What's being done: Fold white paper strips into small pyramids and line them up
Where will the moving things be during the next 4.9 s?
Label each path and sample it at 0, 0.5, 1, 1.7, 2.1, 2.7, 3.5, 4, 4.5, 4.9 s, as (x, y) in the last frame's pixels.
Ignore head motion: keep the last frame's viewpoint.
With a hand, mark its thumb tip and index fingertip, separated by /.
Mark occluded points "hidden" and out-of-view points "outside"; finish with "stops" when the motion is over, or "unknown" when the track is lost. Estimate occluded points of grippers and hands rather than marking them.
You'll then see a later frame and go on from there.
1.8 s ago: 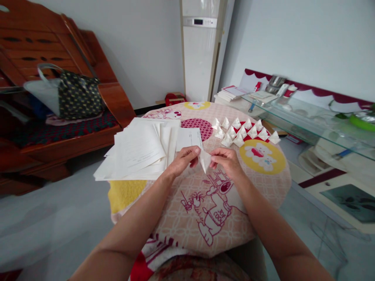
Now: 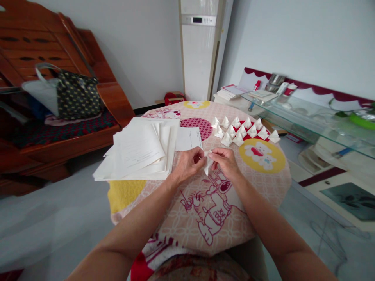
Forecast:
small folded white paper: (207, 163) (209, 163) (209, 162) (208, 163) (207, 161) (204, 153) stops
left hand: (205, 158)/(202, 161) (208, 156)/(205, 152) (206, 155)/(205, 151) (208, 156)/(204, 160) (207, 158)/(202, 163) (204, 160)/(201, 139) (204, 160)/(199, 136) (208, 160)/(204, 141) stops

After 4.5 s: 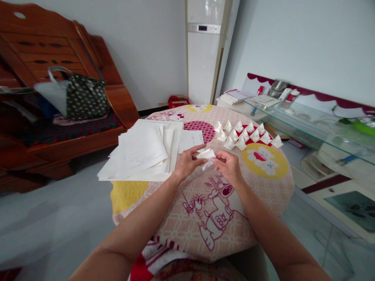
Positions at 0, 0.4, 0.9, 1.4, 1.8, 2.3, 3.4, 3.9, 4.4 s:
left hand: (209, 161)/(206, 146) (208, 158)/(205, 144) (208, 158)/(205, 143) (210, 162)/(204, 158) (207, 163)/(201, 163) (205, 163)/(200, 163) (204, 152)/(198, 159) (201, 150)/(194, 157) (206, 154)/(197, 160)
right hand: (211, 159)/(212, 160) (215, 154)/(216, 157) (211, 158)/(213, 165) (212, 159)/(214, 165) (212, 159)/(215, 164) (213, 161)/(215, 164) (208, 161)/(211, 166) (205, 164)/(209, 171) (211, 156)/(212, 163)

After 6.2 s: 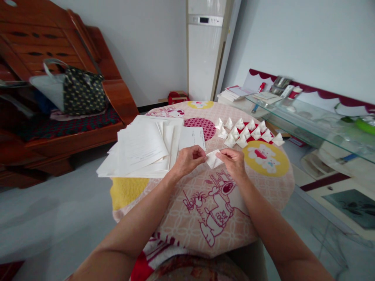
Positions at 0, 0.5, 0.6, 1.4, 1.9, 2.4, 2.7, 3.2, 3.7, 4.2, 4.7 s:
small folded white paper: (213, 159) (214, 160) (214, 160) (211, 163) (209, 164) (208, 159) (209, 160) (210, 157) (207, 172) (207, 168) (209, 171)
left hand: (208, 159)/(204, 159) (210, 158)/(205, 162) (210, 158)/(204, 162) (209, 161)/(203, 165) (208, 157)/(203, 162) (208, 160)/(205, 163) (208, 160)/(206, 163) (205, 156)/(202, 160) (203, 162)/(199, 167) (204, 160)/(205, 159) (205, 176)/(208, 172)
right hand: (217, 154)/(218, 159) (216, 154)/(216, 159) (216, 154)/(216, 159) (213, 157)/(214, 161) (212, 159)/(216, 164) (212, 157)/(214, 162) (213, 156)/(215, 162) (215, 156)/(217, 162) (211, 180)/(219, 184) (214, 174)/(210, 175) unknown

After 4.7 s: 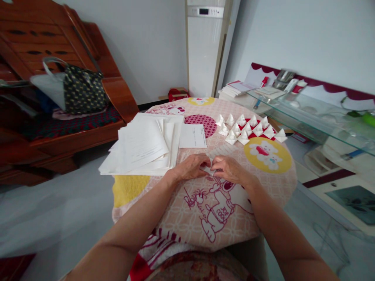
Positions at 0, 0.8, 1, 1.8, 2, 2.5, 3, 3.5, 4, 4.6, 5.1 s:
left hand: (205, 173)/(209, 169) (204, 167)/(210, 170) (208, 171)/(209, 169) (204, 163)/(203, 167) (202, 164)/(202, 167) (201, 163)/(197, 165) (200, 163)/(196, 165) (203, 165)/(208, 169) stops

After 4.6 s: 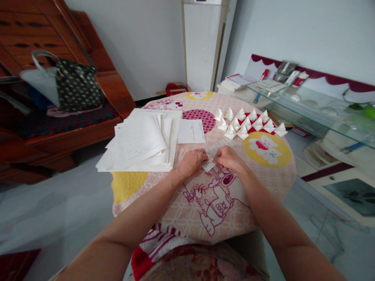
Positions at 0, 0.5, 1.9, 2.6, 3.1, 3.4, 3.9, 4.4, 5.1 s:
small folded white paper: (209, 165) (208, 164) (207, 164) (208, 164) (208, 146) (211, 148) (209, 152) (209, 152) (209, 160)
left hand: (201, 160)/(207, 164) (201, 161)/(207, 164) (197, 161)/(206, 157) (205, 159)/(207, 156) (206, 148)/(204, 144) (209, 155)/(207, 151) (209, 150)/(204, 154) (202, 152)/(205, 153) (200, 165)/(204, 168)
right hand: (215, 162)/(216, 162) (211, 161)/(216, 162) (210, 160)/(215, 161) (211, 161)/(215, 161) (209, 151)/(210, 154) (211, 150)/(208, 148) (209, 153)/(206, 151) (214, 153)/(212, 158) (213, 166)/(217, 172)

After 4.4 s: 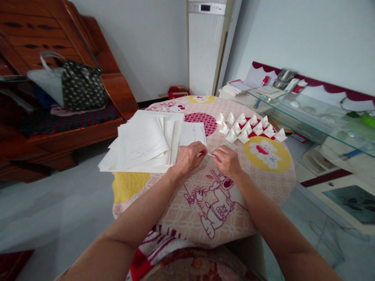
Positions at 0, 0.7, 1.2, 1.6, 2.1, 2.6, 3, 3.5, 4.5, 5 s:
small folded white paper: (210, 155) (210, 163) stops
left hand: (204, 154)/(206, 156) (202, 167)/(205, 170) (203, 163)/(204, 167) (204, 162)/(203, 164) (204, 161)/(203, 164) (204, 162)/(203, 164) (203, 161)/(202, 163) (205, 163)/(212, 168) (204, 163)/(212, 166) (204, 164)/(211, 164)
right hand: (216, 156)/(213, 161) (214, 169)/(218, 175) (216, 164)/(216, 168) (215, 163)/(217, 168) (216, 163)/(218, 168) (215, 163)/(216, 166) (215, 163)/(215, 165) (216, 164)/(217, 165) (215, 163)/(217, 165) (210, 166)/(215, 165)

